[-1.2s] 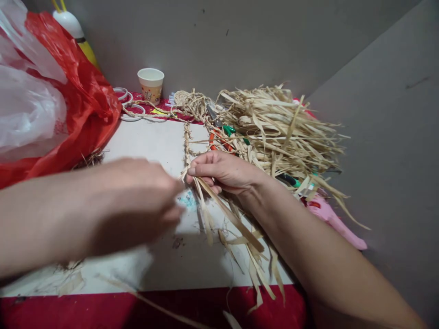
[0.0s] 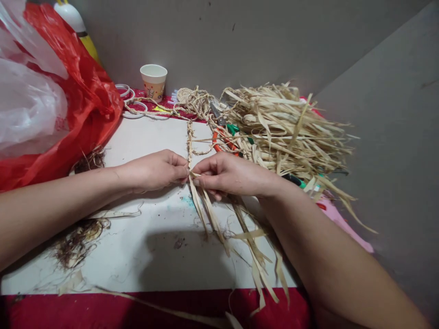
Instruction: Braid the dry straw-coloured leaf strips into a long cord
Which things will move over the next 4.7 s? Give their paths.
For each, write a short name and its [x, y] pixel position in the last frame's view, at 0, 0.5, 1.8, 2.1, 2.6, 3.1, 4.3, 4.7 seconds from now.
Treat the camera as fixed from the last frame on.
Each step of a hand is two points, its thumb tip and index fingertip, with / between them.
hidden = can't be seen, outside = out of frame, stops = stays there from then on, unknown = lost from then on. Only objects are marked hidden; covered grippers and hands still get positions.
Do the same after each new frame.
left hand: [192, 177]/[187, 185] [190, 176]/[183, 186] [198, 178]/[190, 181] [189, 176]/[181, 184] [182, 177]/[169, 192] [171, 188]/[169, 189] [179, 181]/[177, 190] [186, 180]/[178, 190]
right hand: [194, 187]/[205, 191] [190, 187]/[197, 199] [185, 170]/[195, 181] [188, 173]/[206, 180] [184, 176]/[186, 185] [183, 175]/[191, 186] [184, 189]/[196, 190] [193, 190]/[195, 195]

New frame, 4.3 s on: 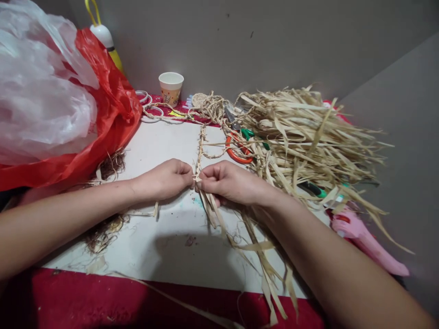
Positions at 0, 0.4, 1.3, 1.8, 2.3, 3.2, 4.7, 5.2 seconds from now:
braided straw cord: [200, 159] [200, 159] [199, 161] [186, 160] [188, 161] [191, 167] [197, 156] [197, 156]
long dry leaf strip: [174, 301] [174, 301] [174, 301] [174, 301] [174, 301] hidden [264, 229] [243, 262]
left hand: [193, 182]/[191, 190] [200, 181]/[192, 190] [201, 182]/[192, 187] [201, 183]/[189, 185] [200, 184]/[191, 186] [198, 184]/[193, 191] [204, 179]/[194, 190] [202, 181]/[194, 190]
right hand: [198, 190]/[209, 191] [206, 191]/[208, 196] [224, 240]/[234, 251] unknown

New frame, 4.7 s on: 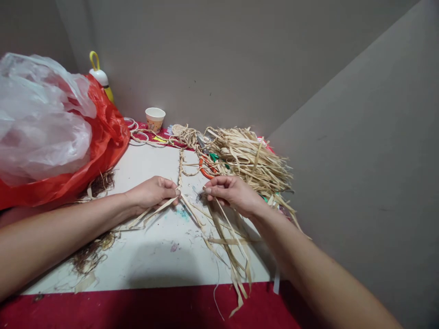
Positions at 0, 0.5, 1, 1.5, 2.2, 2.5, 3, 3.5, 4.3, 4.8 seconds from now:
long dry leaf strip: [230, 228] [216, 255] [205, 259] [201, 249] [215, 242] [214, 243] [213, 243] [211, 244] [198, 240] [202, 251]
left hand: [186, 192]/[179, 202] [184, 194]/[179, 202] [184, 194]/[179, 201] [183, 195]/[178, 202] [184, 195]/[179, 202] [182, 196]/[178, 203] [184, 197]/[179, 203] [181, 196]/[183, 206] [172, 202]/[171, 203] unknown
right hand: [203, 190]/[206, 191] [187, 211]/[196, 214] [189, 208]/[196, 215] [187, 203]/[192, 208] [182, 200]/[180, 207] [183, 199]/[186, 207] [183, 198]/[186, 209] [180, 194]/[190, 205] [179, 194]/[192, 202] [180, 195]/[182, 203]

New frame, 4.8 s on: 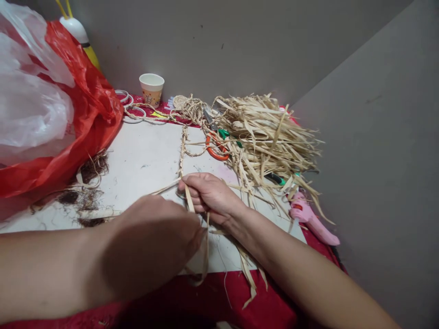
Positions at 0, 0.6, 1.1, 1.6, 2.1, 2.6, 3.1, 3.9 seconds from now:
long dry leaf strip: [207, 239] [216, 233] [218, 230] [212, 233] hidden hidden hidden hidden
right hand: [180, 179]/[183, 189] [182, 178]/[186, 188] [184, 176]/[187, 189] [184, 183]/[189, 195] [193, 181]/[199, 194] [183, 193]/[188, 209] [179, 199]/[193, 214] [184, 177]/[203, 187]

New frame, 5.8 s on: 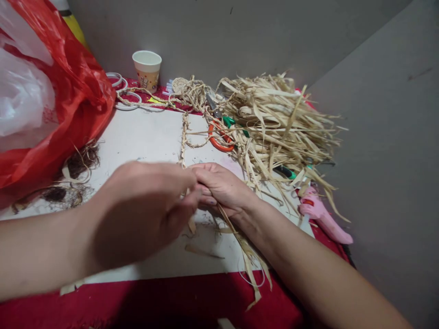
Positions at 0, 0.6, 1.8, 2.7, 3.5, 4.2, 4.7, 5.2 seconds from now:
left hand: [189, 197]/[175, 206] [188, 178]/[190, 182] [184, 177]/[177, 187] [186, 183]/[180, 190] [189, 183]/[188, 190] [183, 186]/[175, 197] [176, 200]/[176, 203] [177, 190]/[159, 201]
right hand: [184, 176]/[191, 185] [184, 171]/[189, 183] [186, 184]/[197, 194] [184, 196]/[185, 207] [183, 173]/[191, 195] [186, 184]/[190, 197] [180, 181]/[198, 195] [183, 182]/[184, 192]

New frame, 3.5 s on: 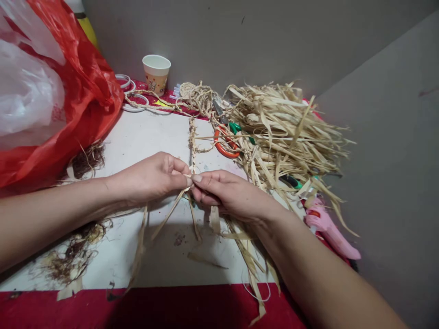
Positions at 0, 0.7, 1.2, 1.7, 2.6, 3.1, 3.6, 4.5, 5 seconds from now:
left hand: [197, 188]/[195, 195] [190, 191]/[181, 201] [182, 205]/[180, 208] [185, 195]/[167, 206] [192, 189]/[193, 200] [195, 186]/[185, 195] [192, 188]/[184, 198] [199, 186]/[190, 195] [194, 191]/[190, 203]
right hand: [191, 177]/[198, 201] [192, 188]/[196, 203] [187, 186]/[205, 201] [190, 186]/[191, 197] [190, 191]/[191, 202] [194, 192]/[202, 206] [190, 204]/[196, 218] [194, 175]/[195, 195] [190, 188]/[204, 202]

